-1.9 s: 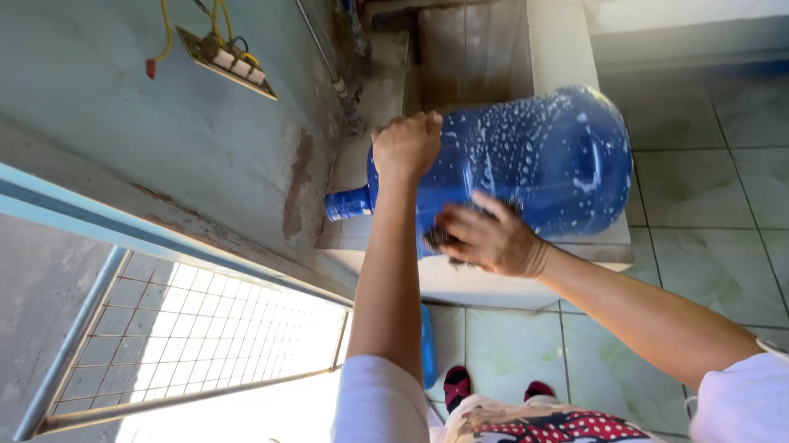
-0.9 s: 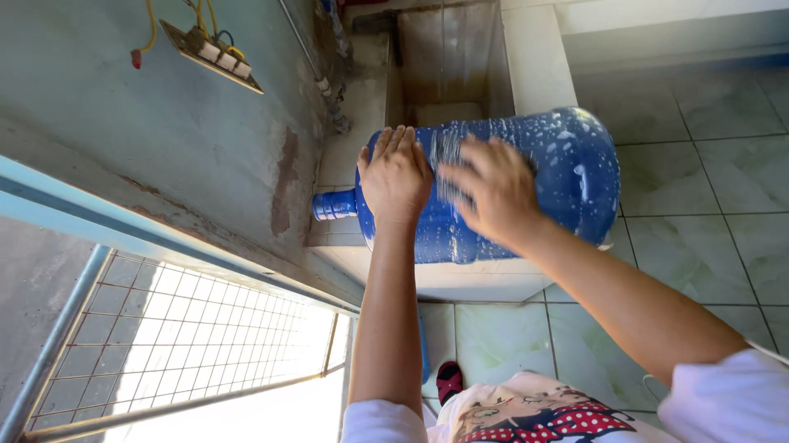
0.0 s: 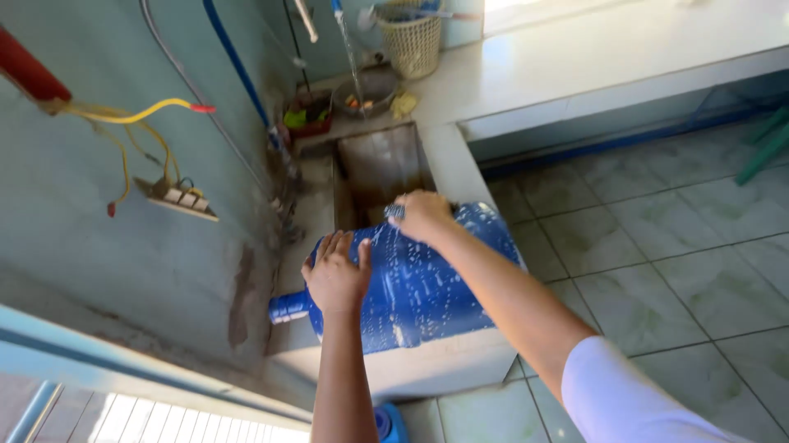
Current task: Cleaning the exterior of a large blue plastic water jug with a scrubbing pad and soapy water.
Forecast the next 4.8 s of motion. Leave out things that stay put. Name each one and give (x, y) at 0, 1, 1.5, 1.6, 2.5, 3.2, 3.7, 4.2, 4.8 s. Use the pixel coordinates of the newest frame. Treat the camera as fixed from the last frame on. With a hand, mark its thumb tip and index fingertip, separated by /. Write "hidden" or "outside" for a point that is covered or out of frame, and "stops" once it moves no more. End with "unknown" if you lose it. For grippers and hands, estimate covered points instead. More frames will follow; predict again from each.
large blue plastic water jug: (409, 278) (412, 280) (409, 277) (409, 269) (400, 264) (417, 278) (412, 279) (417, 289) (410, 283)
steel wool scrubbing pad: (398, 212) (428, 208) (440, 279) (447, 214) (480, 281) (455, 195) (470, 273) (477, 212) (435, 250)
left hand: (368, 239)/(349, 229) (376, 238)/(358, 228) (374, 230)/(357, 226) (375, 232)/(354, 225) (365, 224)/(345, 227) (383, 274)/(361, 259) (417, 242)/(403, 223) (423, 260)/(409, 239) (405, 255)/(383, 229)
right hand: (389, 220)/(398, 207) (416, 220)/(428, 207) (454, 298)/(434, 281) (437, 239)/(440, 214) (491, 302)/(474, 291) (447, 216)/(451, 191) (474, 289)/(463, 263) (467, 228)/(475, 205) (436, 281)/(421, 245)

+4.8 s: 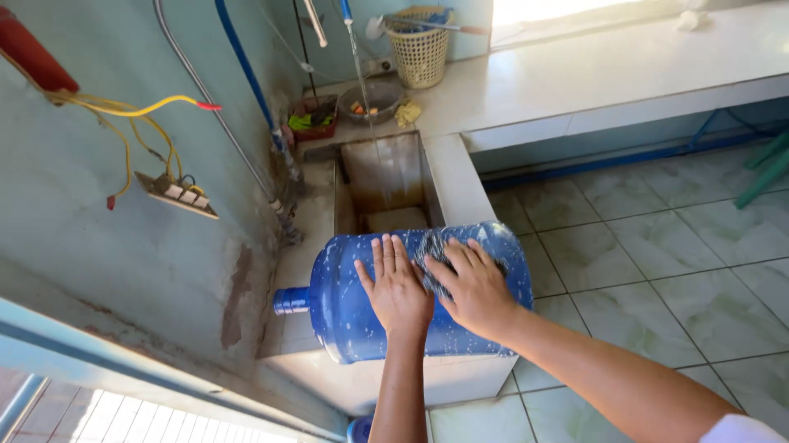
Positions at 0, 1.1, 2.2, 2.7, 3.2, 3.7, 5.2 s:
large blue plastic water jug: (417, 293) (438, 297) (445, 296) (454, 304) (450, 271) (444, 281) (441, 274)
steel wool scrubbing pad: (444, 261) (426, 277) (375, 235) (385, 241) (412, 218) (439, 264) (512, 276)
left hand: (413, 264)/(393, 238) (377, 252)/(375, 253) (337, 281)/(329, 263) (373, 287)/(338, 269) (390, 295)/(359, 278) (403, 239)/(392, 232) (449, 233)/(412, 217)
right hand: (443, 293)/(431, 256) (423, 296)/(410, 270) (363, 250)/(376, 226) (379, 254)/(386, 230) (404, 233)/(408, 214) (440, 290)/(428, 258) (524, 299)/(507, 273)

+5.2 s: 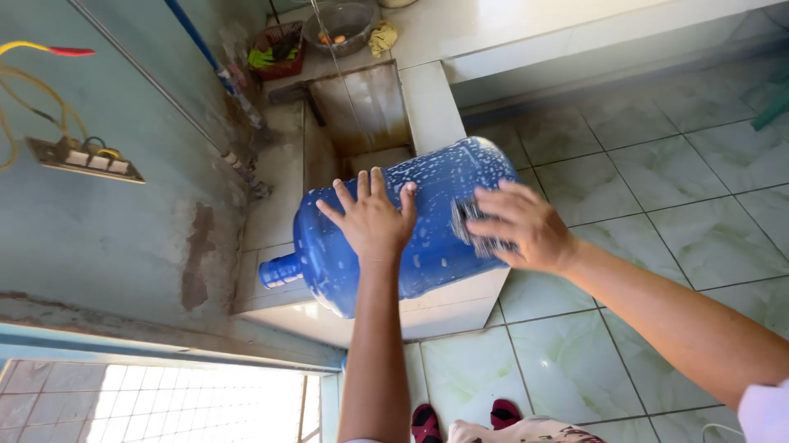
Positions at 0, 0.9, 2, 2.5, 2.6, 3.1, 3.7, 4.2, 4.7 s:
large blue plastic water jug: (404, 228) (435, 212) (428, 227) (428, 229) (428, 226) (433, 224) (438, 220) (440, 226) (443, 228)
steel wool scrubbing pad: (478, 226) (461, 114) (437, 128) (469, 146) (453, 119) (485, 134) (454, 128) (463, 145) (446, 143)
left hand: (409, 182)/(370, 167) (425, 165)/(389, 152) (415, 168)/(393, 163) (414, 169)/(398, 165) (414, 171)/(400, 166) (416, 171)/(409, 169) (420, 173)/(413, 167) (420, 179)/(415, 174) (401, 197)/(399, 183)
right hand: (493, 249)/(471, 225) (455, 131)/(461, 108) (433, 144)/(435, 124) (468, 171)/(461, 142) (448, 133)/(448, 120) (479, 153)/(470, 134) (462, 139)/(449, 127) (467, 161)/(459, 139) (444, 154)/(448, 142)

